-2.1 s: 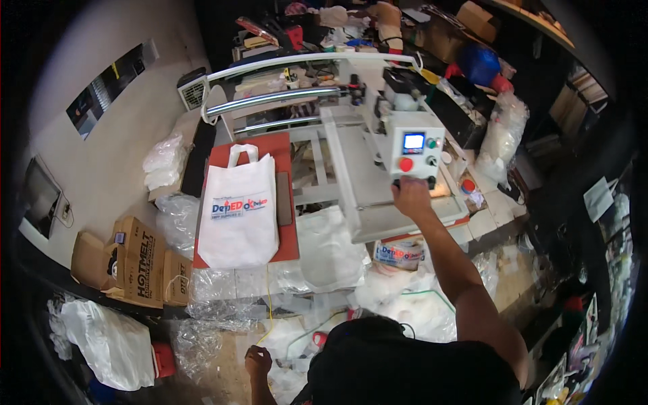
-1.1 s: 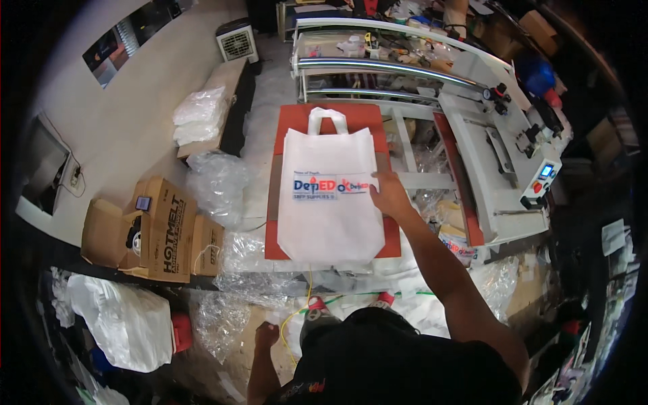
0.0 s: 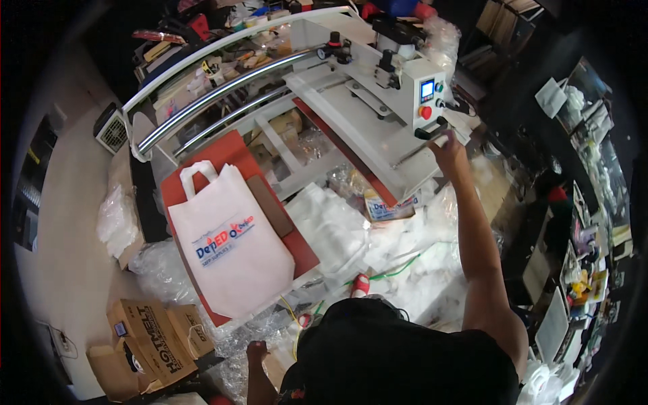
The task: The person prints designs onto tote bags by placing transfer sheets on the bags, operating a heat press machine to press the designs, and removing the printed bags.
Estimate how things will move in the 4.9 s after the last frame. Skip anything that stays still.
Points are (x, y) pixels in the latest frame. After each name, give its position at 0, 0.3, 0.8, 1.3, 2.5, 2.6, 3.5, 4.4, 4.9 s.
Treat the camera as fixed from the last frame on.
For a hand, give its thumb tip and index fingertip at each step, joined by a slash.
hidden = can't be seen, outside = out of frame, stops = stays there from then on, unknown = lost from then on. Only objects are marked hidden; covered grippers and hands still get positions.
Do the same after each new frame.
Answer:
white tote bag: (329, 231) (329, 231) (329, 231) (319, 230) (337, 266) (342, 282) (213, 252) (223, 241) (226, 240)
left hand: (268, 347)/(263, 349) (283, 351)/(279, 353) (313, 373)/(311, 375) (313, 370)/(309, 372) (323, 302)/(323, 301) (319, 304)/(321, 302) (188, 272)/(180, 256) (240, 265)/(221, 244) (253, 273)/(222, 243)
right hand: (427, 145)/(440, 138) (426, 131)/(436, 126) (353, 230)/(361, 221) (352, 234)/(359, 226) (375, 268)/(373, 263) (379, 271)/(376, 261) (250, 223)/(246, 206) (252, 236)/(245, 225) (278, 242)/(258, 224)

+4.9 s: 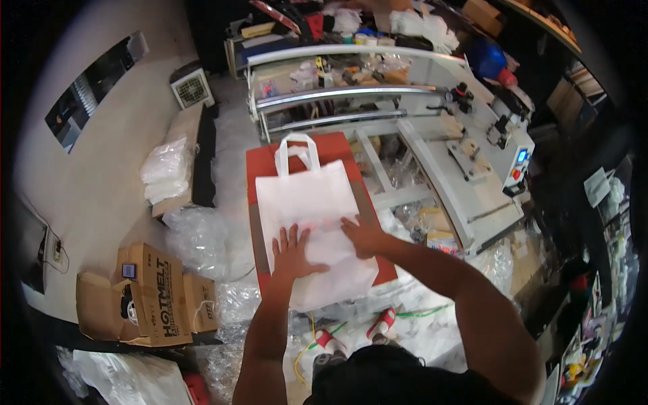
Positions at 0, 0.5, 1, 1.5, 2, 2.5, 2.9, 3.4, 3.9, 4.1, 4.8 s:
DepED logo transfer sheet: (442, 246) (442, 246) (442, 246) (442, 246) (442, 246) (442, 246) (442, 246) (442, 246) (440, 242) (441, 239) (351, 256)
left hand: (327, 269)/(305, 229) (328, 270)/(304, 228) (305, 233)/(299, 223) (314, 241)/(302, 220) (318, 242)/(306, 221) (316, 241)/(303, 220) (313, 242)/(306, 221) (304, 237)/(293, 218) (305, 237)/(289, 218) (306, 240)/(297, 219) (310, 259)/(309, 255)
right hand: (360, 249)/(347, 225) (392, 251)/(389, 231) (448, 306)/(449, 302) (346, 218)/(344, 213) (290, 175)/(310, 154) (313, 209)/(318, 190) (418, 271)/(423, 263) (434, 256)/(438, 242) (445, 246)/(446, 244) (445, 259)/(445, 258) (412, 264)/(416, 238)

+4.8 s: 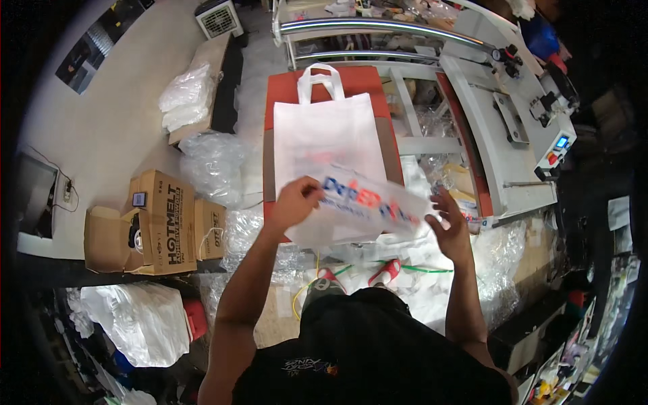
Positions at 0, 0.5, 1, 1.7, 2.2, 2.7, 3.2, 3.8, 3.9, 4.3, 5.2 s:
sliding heat press head with control box: (516, 132) (516, 132) (516, 132) (519, 131) (462, 125) (349, 134) (319, 123) stops
DepED logo transfer sheet: (364, 199) (333, 157) (333, 158) (335, 160) (335, 160) hidden hidden hidden hidden hidden hidden
white tote bag: (413, 182) (413, 182) (413, 182) (413, 182) (413, 182) (413, 182) (413, 182) (413, 182) (413, 182) (413, 182) (415, 197)
left hand: (321, 197)/(320, 193) (292, 163)/(288, 161) (277, 166)/(270, 163) (242, 293)/(241, 296) (285, 304)/(284, 310) (330, 341)/(329, 342) (328, 330)/(327, 332) (360, 317)/(361, 319) (375, 319)/(375, 321) (401, 316)/(400, 320) (375, 233)/(365, 233)
right hand: (427, 222)/(437, 195) (431, 282)/(440, 275) (472, 255)/(479, 252) (523, 172)/(533, 167) (486, 185)/(494, 174) (402, 201)/(398, 179) (454, 221)/(455, 205) (512, 149)/(514, 141) (511, 145)/(511, 137) (531, 199)/(529, 198) (538, 269)/(540, 271)

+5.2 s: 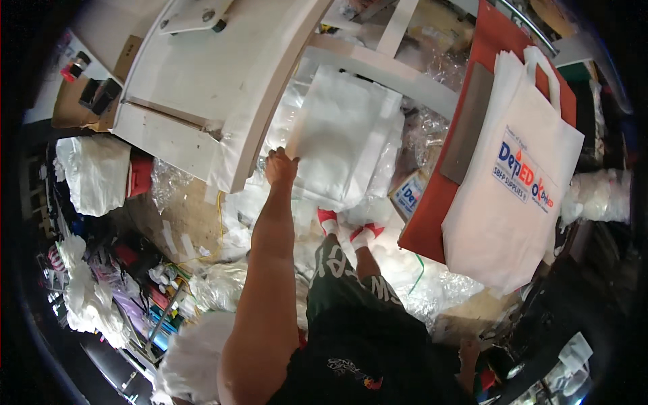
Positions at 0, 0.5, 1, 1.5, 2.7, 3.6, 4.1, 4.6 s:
white tote bag: (334, 137) (349, 160) (305, 269) hidden (477, 148) (474, 150) (492, 161) (492, 161)
left hand: (296, 158)/(284, 152) (307, 193)/(300, 180) (243, 251)/(236, 235) unknown
right hand: (464, 341)/(465, 343) (431, 275)/(431, 271) (358, 280)/(388, 235) unknown

